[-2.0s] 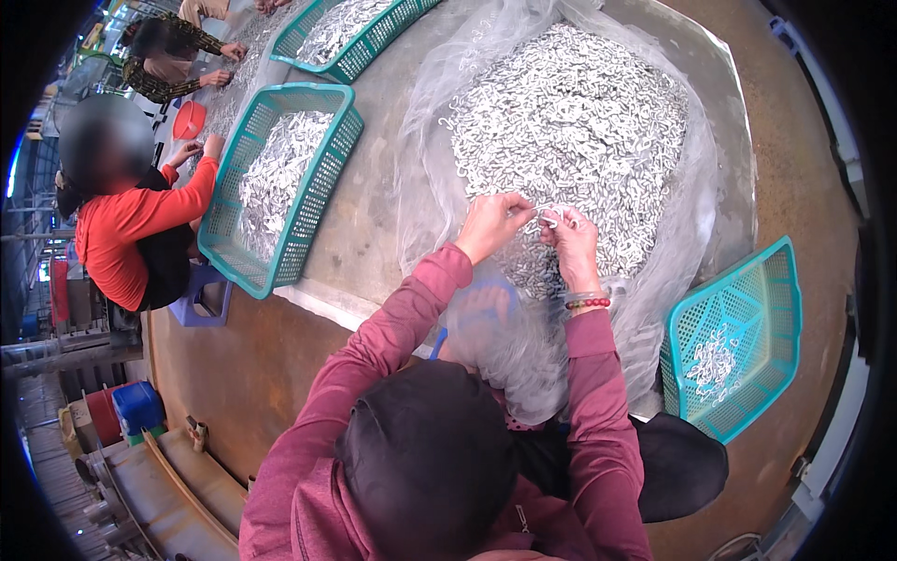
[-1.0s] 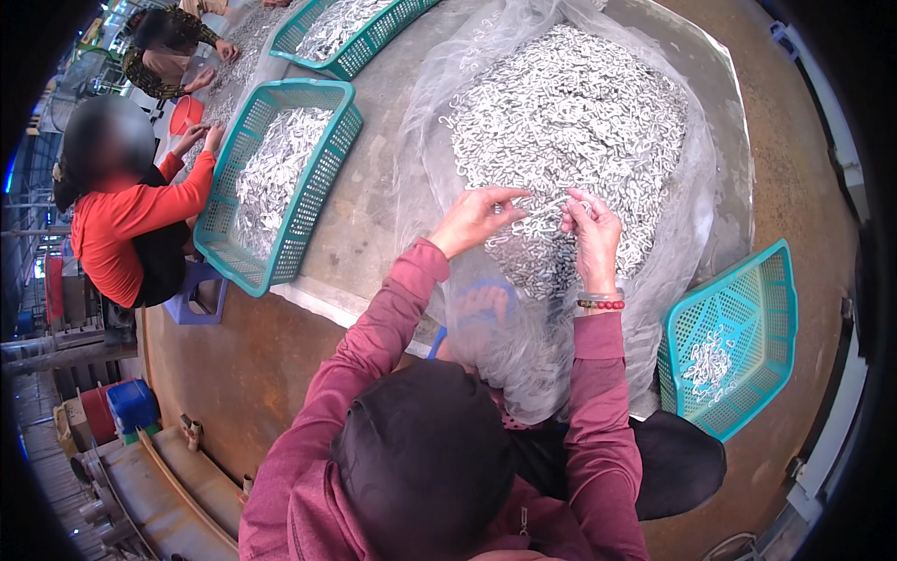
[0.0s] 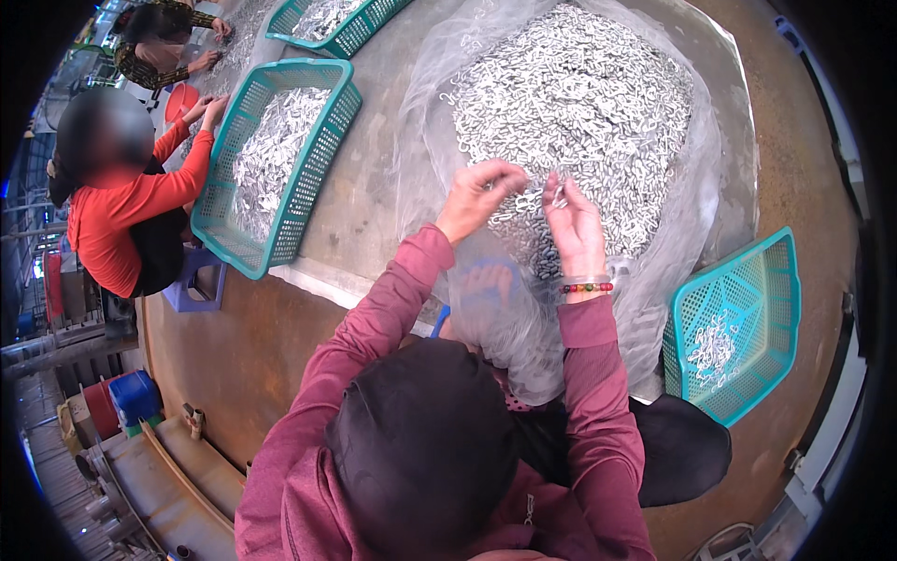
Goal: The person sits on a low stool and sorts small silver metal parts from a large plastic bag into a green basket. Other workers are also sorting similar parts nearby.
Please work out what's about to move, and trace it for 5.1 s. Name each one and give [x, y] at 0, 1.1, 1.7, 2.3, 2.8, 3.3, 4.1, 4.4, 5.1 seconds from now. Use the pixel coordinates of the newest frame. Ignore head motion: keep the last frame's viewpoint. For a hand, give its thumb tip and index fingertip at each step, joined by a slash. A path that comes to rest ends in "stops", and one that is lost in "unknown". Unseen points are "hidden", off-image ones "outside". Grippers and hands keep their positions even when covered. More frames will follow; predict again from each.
handful of silver metal hooks: [561, 198] [580, 213] hidden hidden hidden hidden hidden hidden hidden
handful of silver metal hooks: hidden hidden hidden hidden hidden hidden [591, 210] [581, 195] [581, 205]
left hand: [516, 184]/[523, 179] [577, 214]/[581, 200] [488, 215]/[491, 210] [471, 189]/[468, 180] [481, 166]/[482, 170] [519, 176]/[501, 165] [540, 173]/[546, 170] [530, 182]/[530, 174] [532, 183]/[534, 176]
right hand: [570, 183]/[569, 177] [587, 190]/[565, 179] [763, 331]/[767, 335] [647, 231]/[652, 207] [537, 207]/[538, 189] [540, 199]/[543, 191] [576, 202]/[577, 202] [589, 187]/[582, 188] [570, 205]/[568, 192]

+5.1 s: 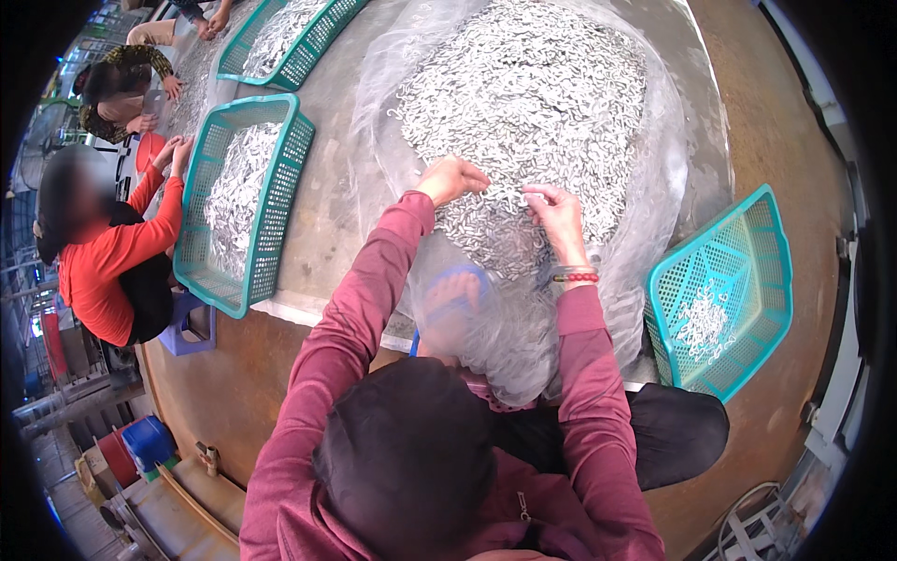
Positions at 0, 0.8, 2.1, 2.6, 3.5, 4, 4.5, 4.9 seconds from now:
handful of silver metal hooks: [541, 199] [532, 206] [538, 199] [561, 203] [559, 195] [567, 192] [578, 186] [597, 186]
left hand: [488, 185]/[490, 178] [487, 187]/[476, 186] [464, 160]/[476, 163] [492, 198]/[484, 190] [513, 181]/[512, 177] [512, 181]/[505, 176] [485, 172]/[503, 174] [515, 195]/[513, 190]
right hand: [529, 201]/[526, 188] [526, 198]/[524, 189] [530, 199]/[534, 186] [565, 191]/[553, 181] [541, 193]/[546, 187] [547, 185]/[553, 179] [564, 172]/[569, 168] [606, 179]/[598, 165]

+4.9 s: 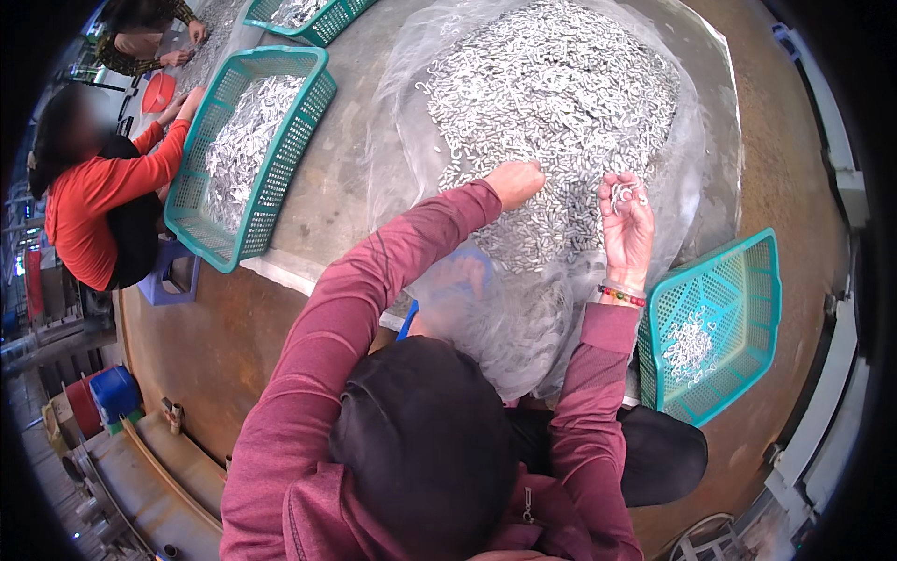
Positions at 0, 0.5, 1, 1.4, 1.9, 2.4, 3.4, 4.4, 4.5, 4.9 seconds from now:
handful of silver metal hooks: [619, 196] [579, 169] [540, 195] [560, 204] [566, 189] [575, 186] [591, 206] [576, 196] [586, 192] [567, 198]
left hand: [531, 190]/[529, 185] [498, 135]/[492, 142] [511, 159]/[507, 151] [507, 150]/[503, 161] [502, 170]/[503, 171] [498, 170]/[498, 168] [516, 189]/[507, 191] [502, 160]/[486, 166] [500, 149]/[490, 154] [524, 164]/[520, 155]
right hand: [630, 192]/[624, 176] [576, 157]/[574, 154] [534, 188]/[534, 191] [543, 198]/[543, 202] [550, 185]/[552, 184] [565, 174]/[561, 165] [599, 206]/[593, 186] [580, 180]/[569, 169] [593, 187]/[579, 166] [566, 173]/[565, 183]

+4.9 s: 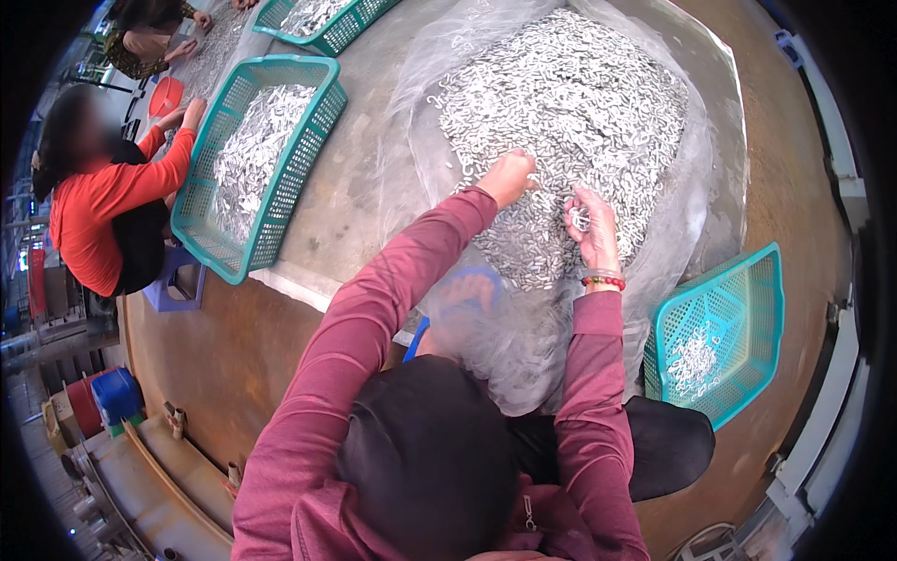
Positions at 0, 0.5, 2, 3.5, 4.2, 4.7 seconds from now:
handful of silver metal hooks: [577, 216] [551, 211] [751, 354] hidden hidden hidden
left hand: [534, 181]/[531, 172] [497, 165]/[501, 167] [468, 128]/[438, 118] [541, 169]/[540, 166] [518, 186]/[516, 181] [516, 200]/[513, 192]
right hand: [577, 192]/[575, 201] [543, 208]/[554, 197] [772, 350]/[768, 329] [574, 169]/[569, 146] [570, 194]/[573, 190] [528, 198]/[527, 182]

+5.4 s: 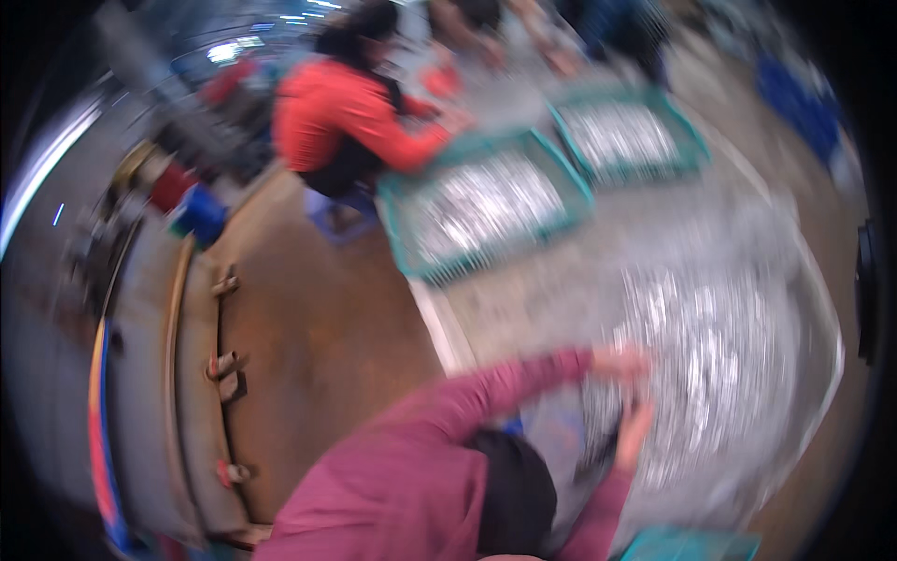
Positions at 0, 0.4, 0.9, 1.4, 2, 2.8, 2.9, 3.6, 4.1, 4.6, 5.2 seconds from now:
handful of silver metal hooks: hidden [661, 409] [639, 419] [652, 428] [659, 429] [670, 430] [660, 425] outside hidden hidden hidden
left hand: [641, 375]/[654, 367] [605, 396]/[599, 376] [632, 377]/[632, 382] [618, 375]/[626, 379] [633, 370]/[630, 370] [622, 379]/[621, 370] [633, 376]/[633, 369] [628, 405]/[640, 407] [635, 377]/[642, 370] [648, 381]/[656, 378] [614, 430]/[623, 428]
right hand: [626, 402]/[633, 395] [652, 401]/[662, 397] [635, 411]/[634, 408] [666, 421]/[664, 407] [617, 398]/[617, 400] [687, 420]/[681, 415] [684, 413]/[674, 399] outside [658, 446]/[664, 435] [629, 421]/[631, 424] [677, 424]/[668, 418]

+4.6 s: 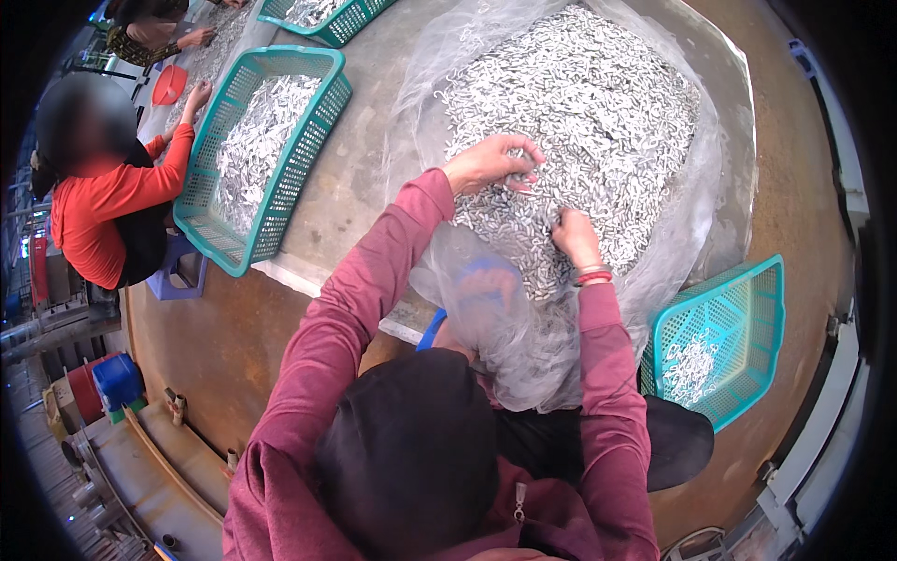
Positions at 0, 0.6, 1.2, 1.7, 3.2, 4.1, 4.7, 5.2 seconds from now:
handful of silver metal hooks: hidden [594, 208] [595, 214] [542, 192] [552, 212] [574, 226] [581, 240] [586, 252]
small bunch of silver metal hooks: [521, 163] [509, 174] [497, 185] [492, 155] [496, 165] [493, 189] [477, 165] hidden
left hand: [534, 173]/[540, 163] [542, 239]/[550, 232] [514, 189]/[515, 188] [501, 143]/[512, 148] [502, 173]/[496, 171] [497, 201]/[505, 188] [486, 158]/[504, 149] [523, 171]/[517, 161]
right hand: [551, 219]/[557, 220] [602, 193]/[588, 193] [600, 184]/[594, 201] [527, 188]/[532, 192] [550, 200]/[544, 196] [575, 213]/[569, 203] [509, 212]/[511, 213] [597, 231]/[589, 231]

